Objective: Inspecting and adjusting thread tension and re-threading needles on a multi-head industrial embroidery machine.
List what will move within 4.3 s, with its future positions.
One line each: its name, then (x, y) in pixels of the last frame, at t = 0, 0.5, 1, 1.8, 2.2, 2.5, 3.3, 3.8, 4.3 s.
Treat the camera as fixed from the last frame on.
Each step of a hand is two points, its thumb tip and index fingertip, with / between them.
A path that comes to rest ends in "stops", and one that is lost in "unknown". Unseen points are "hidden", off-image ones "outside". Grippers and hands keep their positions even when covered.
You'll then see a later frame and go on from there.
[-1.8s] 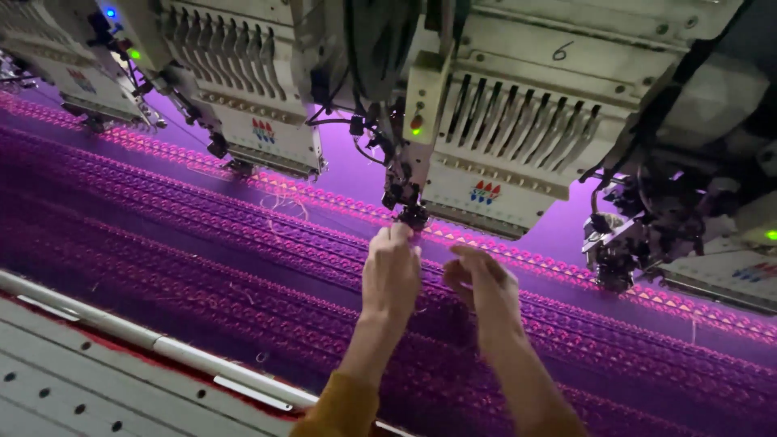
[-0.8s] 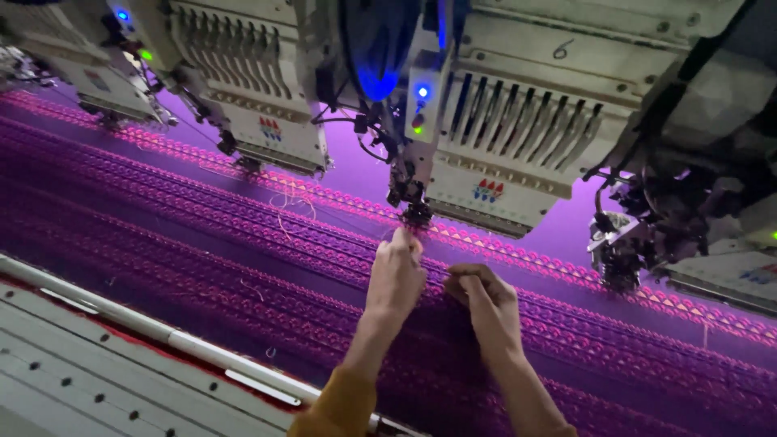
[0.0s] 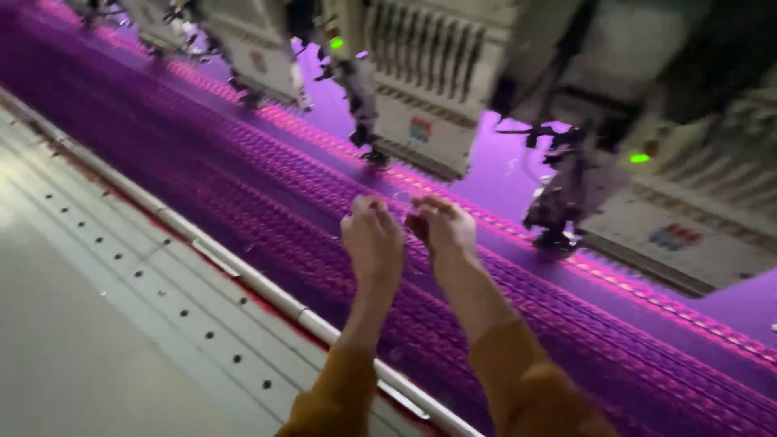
thin pale pink loose thread: (402, 200) hidden hidden (415, 205) (401, 204) (406, 205) (395, 213) (387, 211) (379, 210)
left hand: (375, 208)/(381, 207) (364, 191)/(364, 186) (368, 190)/(371, 184) (412, 208)/(405, 228) (380, 197)/(390, 201) (363, 192)/(373, 195) (363, 174)/(373, 181) (380, 186)/(388, 196) (342, 185)/(355, 191)
right hand: (423, 212)/(423, 198) (422, 183)/(417, 178) (408, 173)/(403, 179) (404, 255)/(399, 240) (395, 234)/(384, 225) (382, 262)/(364, 251) (397, 146)/(396, 157) (394, 169)/(392, 156) (416, 184)/(421, 182)

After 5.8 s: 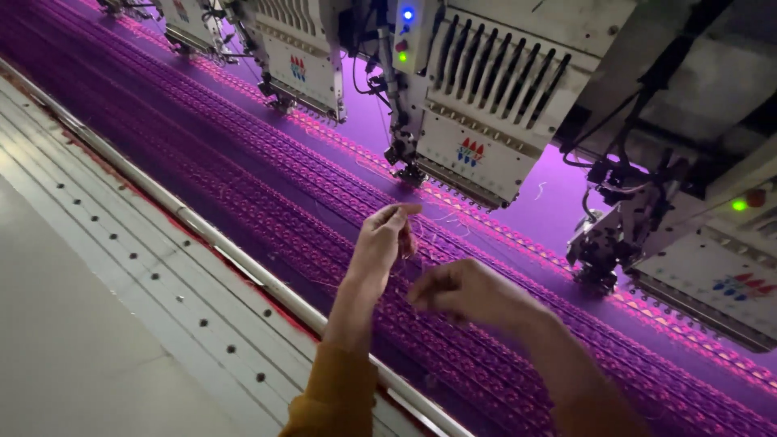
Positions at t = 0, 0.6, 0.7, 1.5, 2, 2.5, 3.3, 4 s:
thin pale pink loose thread: (444, 225) (429, 226) (428, 228) (432, 227) (425, 229) (427, 225) (453, 225) (444, 238)
left hand: (400, 214)/(420, 210) (383, 192)/(395, 196) (388, 193)/(401, 195) (410, 211)/(427, 212) (405, 211)/(424, 210) (406, 219)/(421, 215) (428, 233)/(447, 218) (440, 225)/(449, 232)
right hand: (417, 308)/(412, 304) (444, 169)/(435, 168) (442, 168)/(436, 164) (452, 233)/(448, 223) (430, 239)/(435, 235) (440, 224)/(439, 221) (465, 239)/(459, 241) (438, 253)/(441, 243)

